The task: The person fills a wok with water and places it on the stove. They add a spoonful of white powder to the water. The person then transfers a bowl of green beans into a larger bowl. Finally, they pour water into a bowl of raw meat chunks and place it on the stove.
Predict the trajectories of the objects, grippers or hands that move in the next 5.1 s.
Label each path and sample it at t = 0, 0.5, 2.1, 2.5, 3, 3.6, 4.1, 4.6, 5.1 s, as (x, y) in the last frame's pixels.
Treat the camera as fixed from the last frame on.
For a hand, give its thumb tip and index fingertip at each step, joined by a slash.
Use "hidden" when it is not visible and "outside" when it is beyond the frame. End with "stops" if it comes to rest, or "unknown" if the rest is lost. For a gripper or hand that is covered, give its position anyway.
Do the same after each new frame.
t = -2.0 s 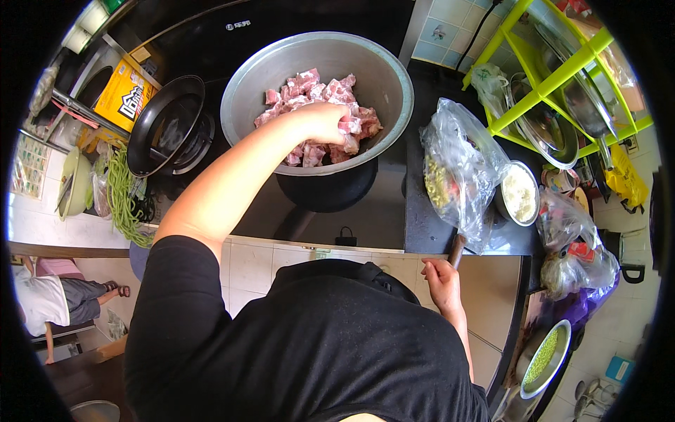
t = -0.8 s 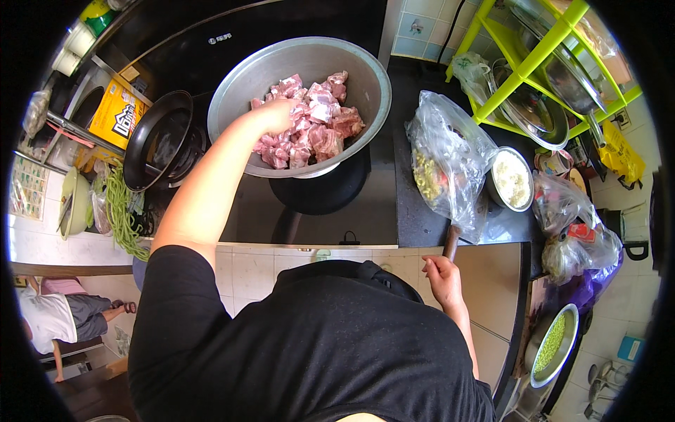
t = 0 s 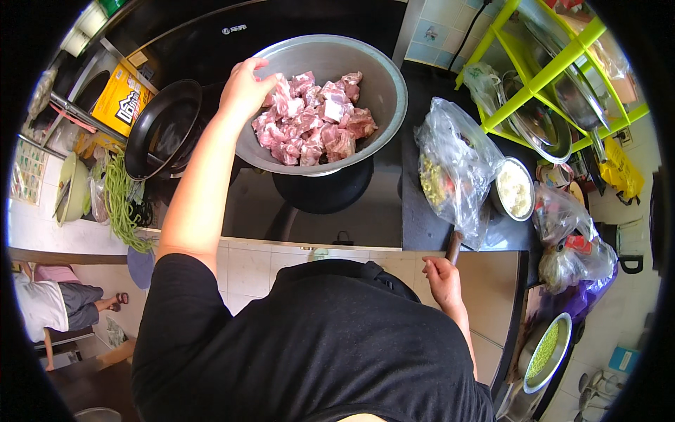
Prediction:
small steel bowl: hidden hidden (499, 409) (499, 409) (499, 409) (499, 409) (501, 407) (532, 415) (564, 382)
left hand: (279, 75)/(272, 68) (367, 206)/(367, 202) (456, 389)/(465, 378) (478, 393)/(483, 386) (491, 387)/(492, 379) (481, 410)/(483, 401) (475, 419)/(479, 408) (458, 414)/(462, 403) (393, 403)/(395, 390)
right hand: (429, 264)/(426, 260) (426, 267)/(424, 264) (434, 419)/(433, 416) outside outside (504, 414)/(502, 414) (488, 413)/(488, 411) (520, 421)/(519, 419) (558, 393)/(555, 394)

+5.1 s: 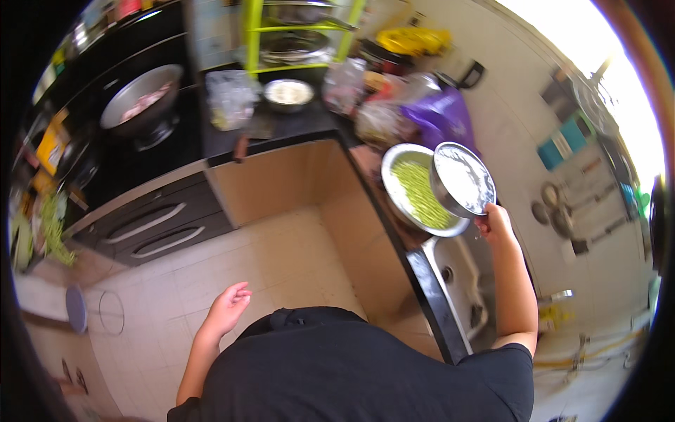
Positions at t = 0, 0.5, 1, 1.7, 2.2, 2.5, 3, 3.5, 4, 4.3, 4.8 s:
small steel bowl: (462, 179) (274, 92) (179, 65) (170, 68) (156, 56) (168, 52) (268, 79) (519, 254) (511, 287) (504, 301) (463, 313)
left hand: (248, 298)/(246, 285) (170, 267)/(164, 252) (146, 243)/(142, 236) (146, 234)/(144, 234) (145, 235)/(145, 236) (149, 252)/(148, 251) (183, 283)/(185, 277) (266, 267)/(269, 261) (394, 297)/(393, 287) (400, 301)/(397, 293) (391, 299)/(387, 290)
right hand: (484, 207)/(481, 211) (309, 99)/(310, 104) (200, 58)/(201, 62) (184, 51)/(188, 54) (169, 38)/(166, 31) (183, 40)/(185, 35) (299, 94)/(300, 100) (521, 282)/(514, 285) (520, 300)/(517, 303) (509, 314)/(506, 318) (460, 329)/(456, 328)

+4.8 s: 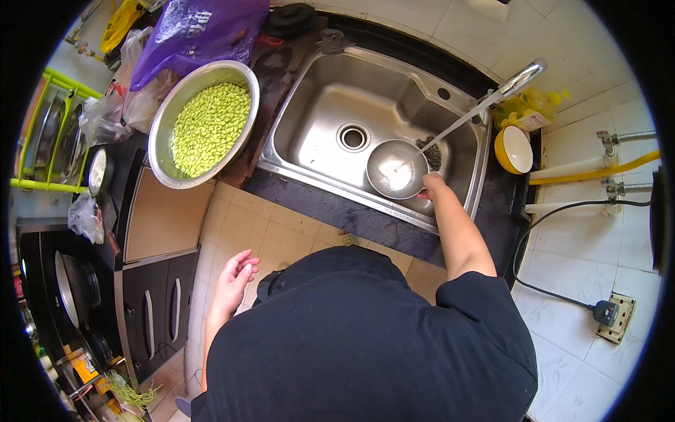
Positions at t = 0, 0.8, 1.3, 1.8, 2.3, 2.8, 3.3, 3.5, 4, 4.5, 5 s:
left hand: (250, 266)/(250, 252) (246, 267)/(245, 253) (234, 268)/(235, 255) (232, 264)/(235, 251) stops
right hand: (421, 177)/(416, 178) (463, 117)/(467, 106) (466, 119)/(470, 103) (468, 119)/(472, 103) (467, 119)/(472, 104) (466, 120)/(471, 104) (465, 120)/(471, 104) (465, 120)/(470, 104) (464, 120)/(470, 104) (464, 119)/(470, 103) (474, 116)/(472, 114)

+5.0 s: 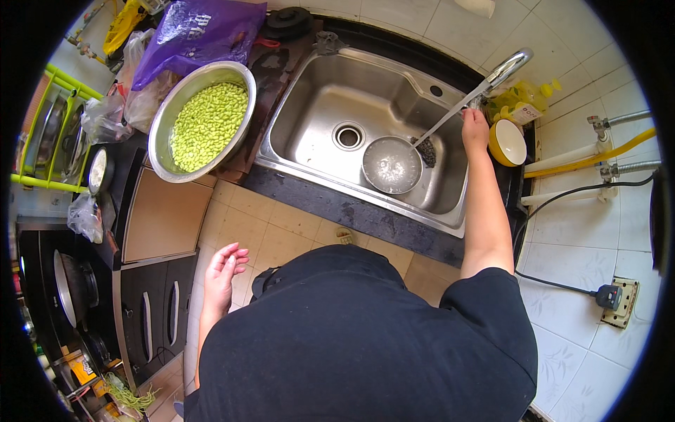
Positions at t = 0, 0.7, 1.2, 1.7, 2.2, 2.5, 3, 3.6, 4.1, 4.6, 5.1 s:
small steel bowl: (392, 166) (391, 165) (370, 140) (215, 194) (109, 259) (79, 261) (55, 259) (51, 245) (36, 254) (51, 252) (73, 302)
right hand: (467, 112)/(466, 110) (415, 174)/(415, 173) (410, 147)/(406, 144) (313, 140)/(308, 139) (125, 220)/(126, 220) (78, 238)/(80, 238) (51, 246)/(52, 245) (41, 240)/(42, 232) unknown

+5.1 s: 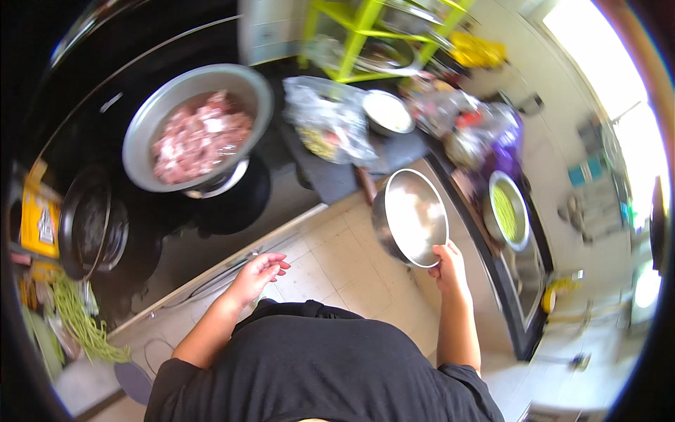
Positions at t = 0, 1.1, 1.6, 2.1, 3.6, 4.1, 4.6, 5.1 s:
small steel bowl: (411, 218) (447, 275) (412, 262) (394, 271) (372, 281) (375, 281) (379, 283) (428, 288)
left hand: (279, 267)/(285, 258) (254, 248)/(248, 257) (239, 243)/(250, 253) (232, 247)/(244, 250) (223, 248)/(235, 249) (220, 248)/(233, 249) (223, 249)/(232, 248) (325, 258)/(332, 266)
right hand: (437, 247)/(433, 244) (462, 294)/(459, 289) (434, 280)/(429, 272) (418, 288)/(412, 279) (397, 294)/(391, 283) (400, 294)/(393, 285) (404, 295)/(398, 286) (441, 307)/(438, 298)

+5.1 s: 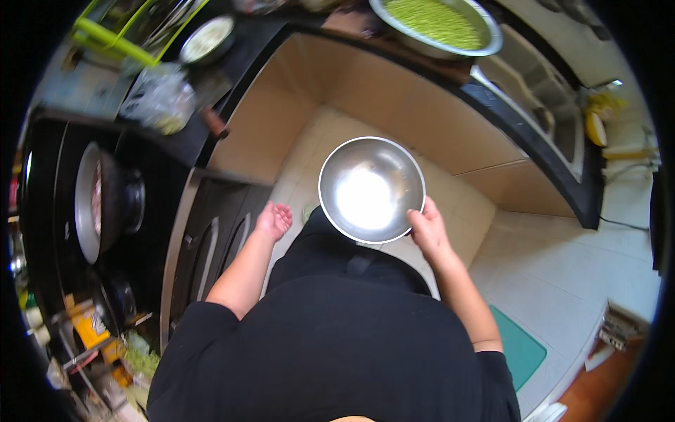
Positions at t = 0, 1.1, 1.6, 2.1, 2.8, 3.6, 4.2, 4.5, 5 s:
small steel bowl: (371, 190) (549, 113) (531, 115) stops
left hand: (269, 202)/(281, 205) (462, 92)/(466, 99) (495, 114)/(496, 118) (499, 121)/(500, 125) unknown
right hand: (409, 210)/(405, 195) (558, 136)/(556, 136) (558, 113)/(560, 114) (574, 103)/(576, 97) (574, 105)/(576, 97) (575, 105)/(577, 97) (576, 101)/(576, 97) (577, 100)/(575, 98) (574, 93)/(573, 102)

